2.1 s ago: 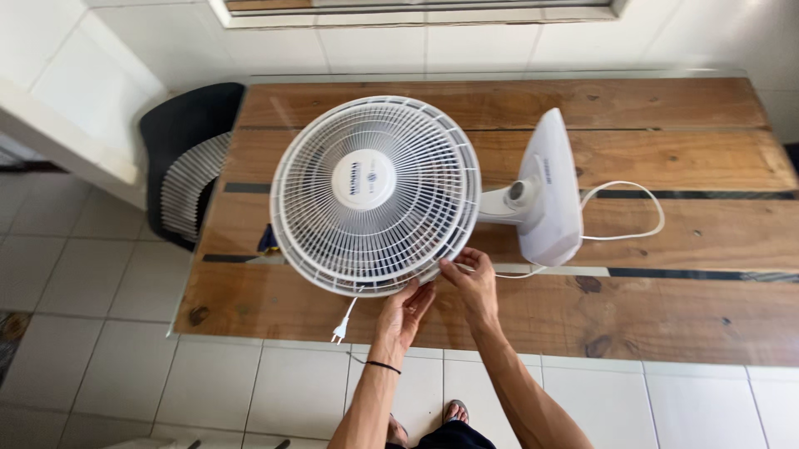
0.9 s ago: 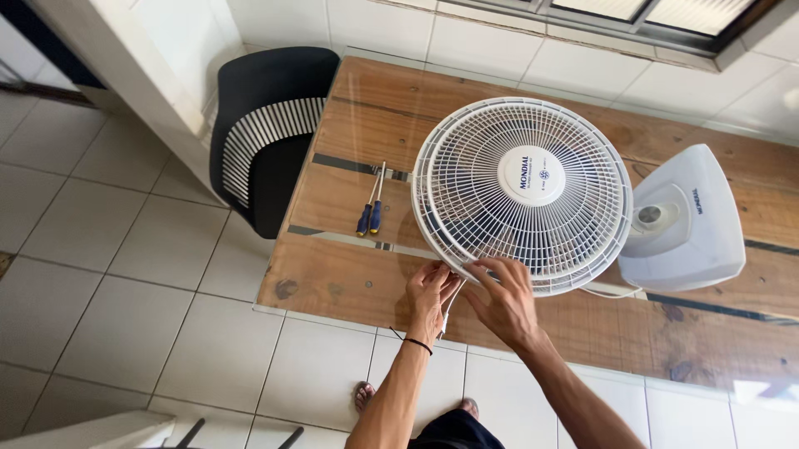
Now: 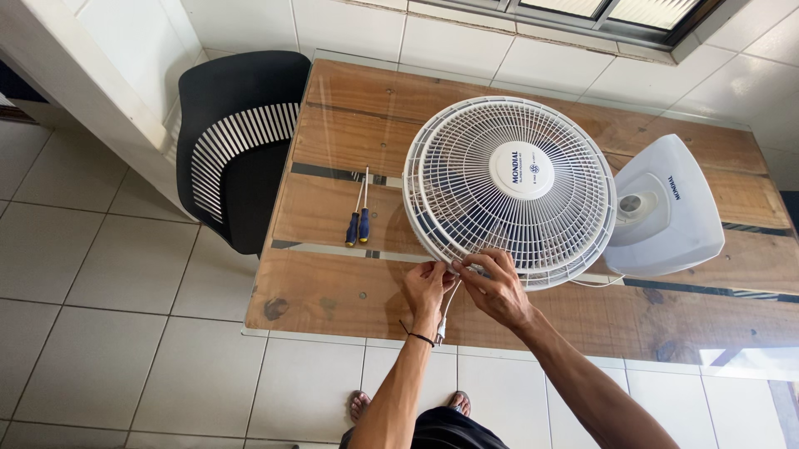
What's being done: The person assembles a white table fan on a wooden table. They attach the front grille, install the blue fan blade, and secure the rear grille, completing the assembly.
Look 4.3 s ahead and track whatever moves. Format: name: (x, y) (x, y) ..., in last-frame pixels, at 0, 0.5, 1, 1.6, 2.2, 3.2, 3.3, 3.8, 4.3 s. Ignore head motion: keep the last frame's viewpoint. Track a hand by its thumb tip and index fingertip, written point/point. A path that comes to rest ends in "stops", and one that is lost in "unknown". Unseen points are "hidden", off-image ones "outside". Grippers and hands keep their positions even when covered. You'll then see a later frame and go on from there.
white table fan: (534, 195) (536, 194) (539, 198) (532, 202) (545, 204) (558, 204) (551, 204) (541, 203) (546, 208)
left hand: (444, 262)/(447, 263) (441, 259)/(449, 264) (439, 259)/(444, 263) (515, 298)/(481, 285) (552, 295)/(543, 287) (620, 160)/(617, 153) (619, 167)/(611, 163) (603, 176)/(595, 178) (520, 108)/(515, 109)
right hand: (462, 279)/(455, 265) (463, 280)/(455, 264) (473, 286)/(458, 266) (590, 284)/(571, 280) (594, 286)/(582, 287) (633, 210)/(623, 210) (631, 210)/(621, 209) (615, 192)/(610, 189) (563, 122)/(554, 121)

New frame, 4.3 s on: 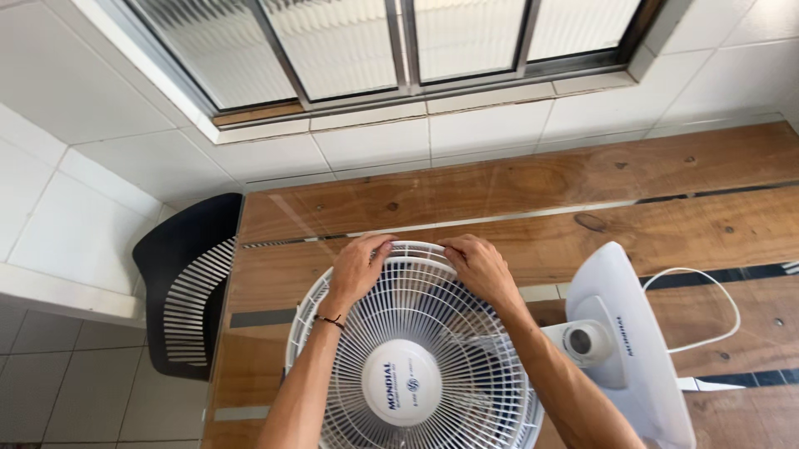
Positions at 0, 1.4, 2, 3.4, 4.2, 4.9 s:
white table fan: (439, 362) (453, 356) (450, 337) (442, 289) (575, 271) (522, 267)
left hand: (391, 243)/(393, 238) (314, 310)/(315, 302) (306, 392)/(314, 382) (305, 389)/(314, 284) (527, 301)/(526, 160) (420, 282)/(426, 170)
right hand: (446, 248)/(443, 241) (349, 266)/(359, 263) (322, 271)/(334, 264) (478, 103)/(469, 110) outside (782, 282)/(747, 254)

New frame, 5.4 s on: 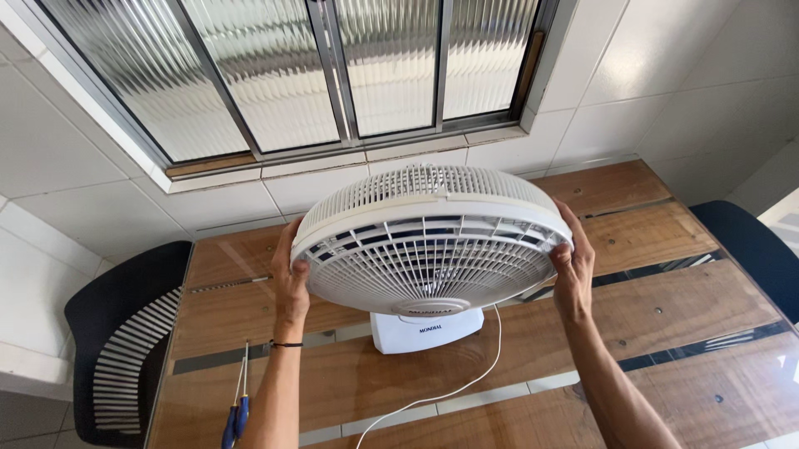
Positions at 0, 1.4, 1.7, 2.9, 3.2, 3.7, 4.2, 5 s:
white power cord with plug: (482, 375) (482, 375) (482, 375) (567, 377) (562, 373) (567, 346) (572, 356) (572, 356)
left hand: (309, 268)/(304, 219) (401, 260)/(368, 193) (397, 430)/(395, 421) (510, 338)/(518, 337) (514, 351)/(511, 336) (473, 402)/(465, 386) (393, 414)/(372, 385) (408, 429)/(376, 373)
right hand: (563, 250)/(557, 202) (448, 234)/(469, 177) (496, 348)/(499, 350) (592, 448)/(585, 434) (575, 420)/(578, 418) (541, 365)/(551, 360) (483, 418)/(493, 380) (445, 432)/(485, 364)

